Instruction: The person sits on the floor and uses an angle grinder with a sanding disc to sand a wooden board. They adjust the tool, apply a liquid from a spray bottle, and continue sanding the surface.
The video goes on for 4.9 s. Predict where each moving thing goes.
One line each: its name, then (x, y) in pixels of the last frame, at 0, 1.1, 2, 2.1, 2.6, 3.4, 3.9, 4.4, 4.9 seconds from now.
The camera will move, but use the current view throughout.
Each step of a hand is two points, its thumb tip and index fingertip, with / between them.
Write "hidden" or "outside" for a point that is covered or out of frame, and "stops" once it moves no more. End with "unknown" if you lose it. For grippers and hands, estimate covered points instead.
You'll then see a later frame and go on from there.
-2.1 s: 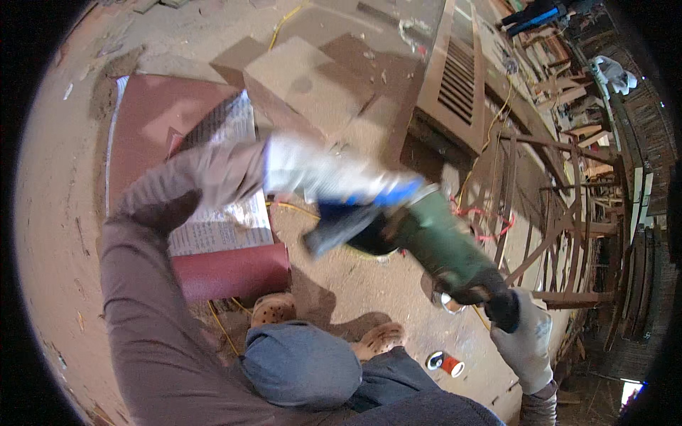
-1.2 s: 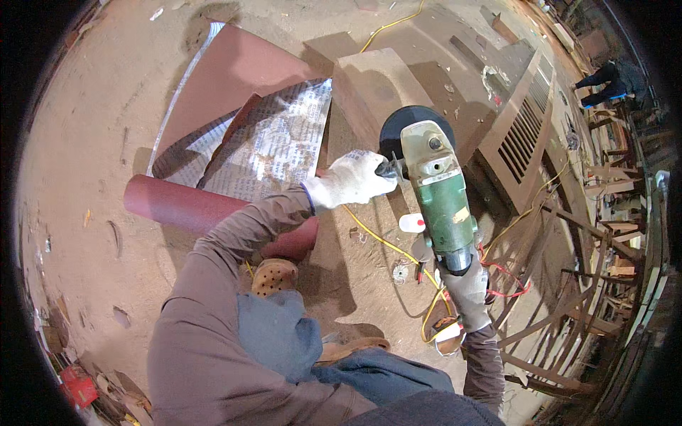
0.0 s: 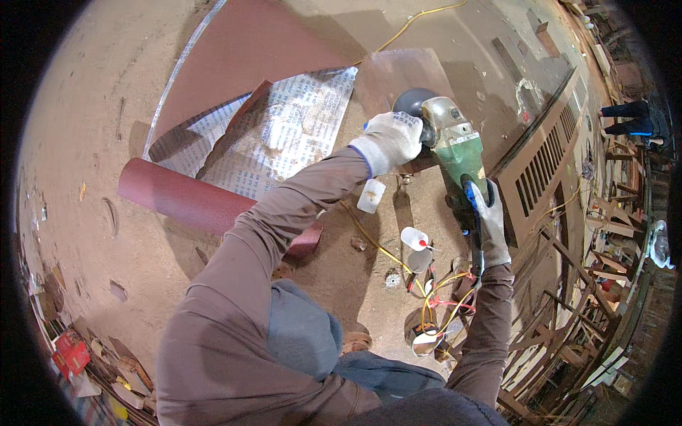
green angle grinder with yellow disc: (458, 154) (470, 161) (475, 138) (477, 142) (474, 131) (478, 132) (470, 135) (469, 123) (468, 137)
left hand: (420, 141)/(411, 134) (429, 149)/(424, 146) (434, 133)/(436, 131) (436, 138)/(437, 135) (429, 129)/(433, 127) (438, 126)/(439, 125) (426, 133)/(429, 129) (423, 117)/(427, 114) (418, 120)/(419, 116)
right hand: (472, 187)/(476, 180) (484, 187)/(480, 190) (490, 157)/(481, 165) (493, 165)/(484, 173) (492, 155)/(484, 164) (497, 161)/(487, 165) (489, 162)/(481, 167) (487, 145)/(480, 153) (483, 158)/(478, 162)

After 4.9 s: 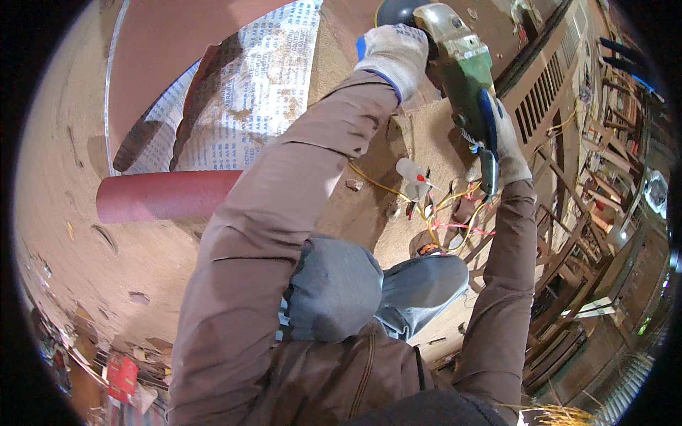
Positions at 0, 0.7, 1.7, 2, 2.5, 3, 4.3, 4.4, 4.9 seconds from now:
green angle grinder with yellow disc: (466, 72) (470, 97) (467, 67) (475, 105) (460, 60) (454, 52) (460, 72) (456, 69) (452, 61)
left hand: (407, 56)/(406, 49) (416, 88)/(418, 83) (411, 51)/(412, 48) (421, 90)/(424, 88) (402, 46)/(403, 42) (396, 37)/(398, 35) (402, 52)/(405, 49) (398, 49)/(400, 45) (387, 35)/(386, 28)
right hand: (484, 97)/(476, 96) (486, 122)/(477, 123) (486, 91)/(477, 94) (487, 127)/(478, 124) (477, 89)/(469, 87) (477, 75)/(461, 77) (479, 93)/(464, 93) (476, 92)/(460, 94) (448, 122)/(458, 107)

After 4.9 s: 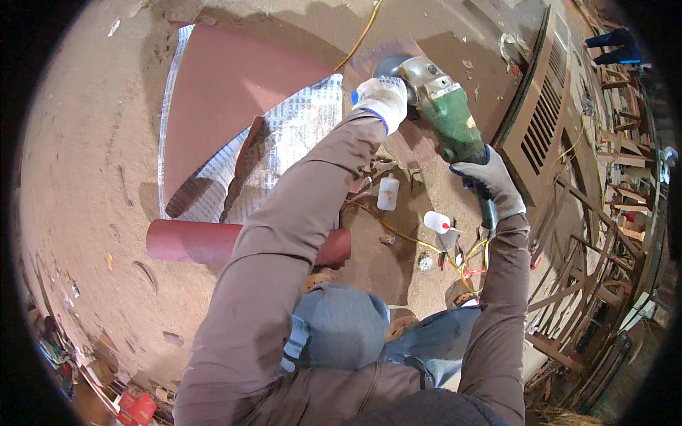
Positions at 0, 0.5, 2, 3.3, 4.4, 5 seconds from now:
green angle grinder with yellow disc: (449, 112) (462, 136) (451, 134) (451, 138) (432, 285) (425, 302)
left hand: (393, 101)/(392, 95) (413, 115)/(409, 111) (396, 110)/(391, 105) (387, 100)/(380, 92) (441, 308)/(448, 307) (462, 276)/(458, 268)
right hand: (455, 166)/(462, 152) (468, 185)/(476, 168) (459, 200)/(470, 180) (444, 194)/(462, 169) (393, 305)/(383, 299) (380, 303)/(364, 302)

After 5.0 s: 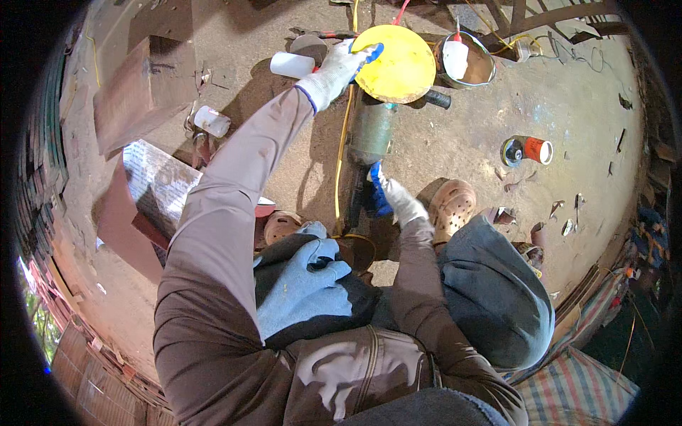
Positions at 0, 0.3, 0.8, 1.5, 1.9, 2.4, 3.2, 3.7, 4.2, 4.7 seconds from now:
green angle grinder with yellow disc: (373, 122) (364, 124) (359, 123) (367, 118) (367, 112) stops
white squeeze bottle with red nozzle: (455, 58) (455, 58) (455, 58) (455, 58) (455, 58) (449, 53) (435, 55) (471, 100) (468, 95) (467, 93)
left hand: (368, 48)/(364, 48) (354, 48)/(357, 47) (351, 73)/(355, 66) (359, 68)/(358, 64) (391, 202)/(383, 188) (390, 176)/(392, 170) (408, 108)/(419, 77) (378, 171)/(392, 145) (373, 163)/(382, 138) (370, 159)/(378, 135)
right hand: (372, 170)/(368, 184) (424, 101)/(428, 106) (423, 111)/(422, 114) (454, 60)/(454, 54) (450, 58)/(451, 55) (423, 73)/(423, 74) (424, 43)/(433, 34) (452, 112)/(470, 76) (456, 109)/(464, 71) (456, 108)/(464, 69)

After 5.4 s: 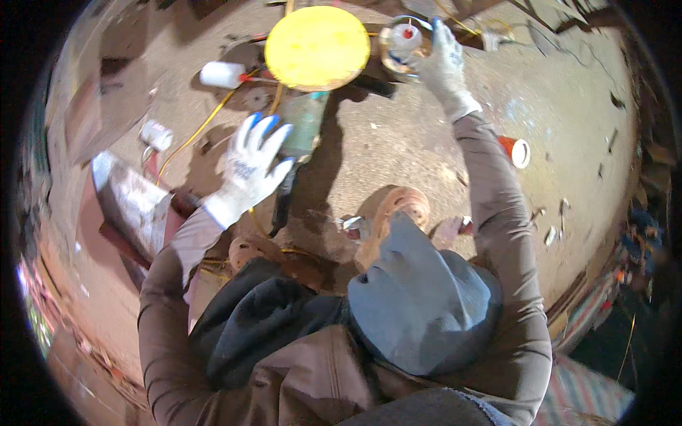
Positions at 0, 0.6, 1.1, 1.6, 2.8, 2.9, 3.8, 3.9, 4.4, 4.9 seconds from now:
white squeeze bottle with red nozzle: (404, 40) (419, 59) stops
orange paper cup: (515, 151) (480, 142) (317, 199) (181, 217) (346, 176) (374, 172) (368, 164) stops
large roll of red sandpaper: (165, 218) (165, 218) (165, 218) (165, 218) (165, 218) (165, 218) (163, 290) (165, 292) (144, 275) (129, 262)
left hand: (284, 161)/(286, 126) (350, 200)/(361, 156) (339, 221)/(329, 171) (214, 215)/(192, 197) (336, 201)/(351, 148) (366, 198)/(378, 148) (320, 360)/(309, 325) (346, 367)/(339, 332) (200, 315)/(169, 296) (145, 235)/(121, 249)
right hand: (402, 50)/(433, 22) (469, 150)/(496, 123) (363, 189)/(355, 155) (398, 177)/(394, 153) (467, 206)/(481, 205) (498, 186)/(520, 192) (308, 122)/(291, 96) (272, 147)/(245, 131) (252, 121)/(230, 104) (266, 175)/(233, 150)

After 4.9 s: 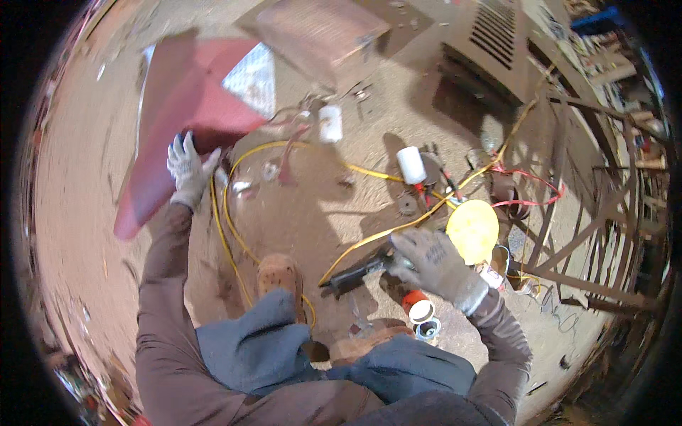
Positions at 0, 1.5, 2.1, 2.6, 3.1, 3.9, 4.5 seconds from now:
large roll of red sandpaper: (176, 144) (143, 193) (169, 160) (183, 168) (90, 167) (169, 165) (169, 165)
left hand: (216, 153)/(188, 130) (226, 369)/(220, 363) (194, 211)/(198, 190) (192, 140)/(193, 114) (50, 158)/(39, 153) (83, 374)/(90, 342) unknown
right hand: (396, 273)/(395, 239) outside outside outside outside outside unknown

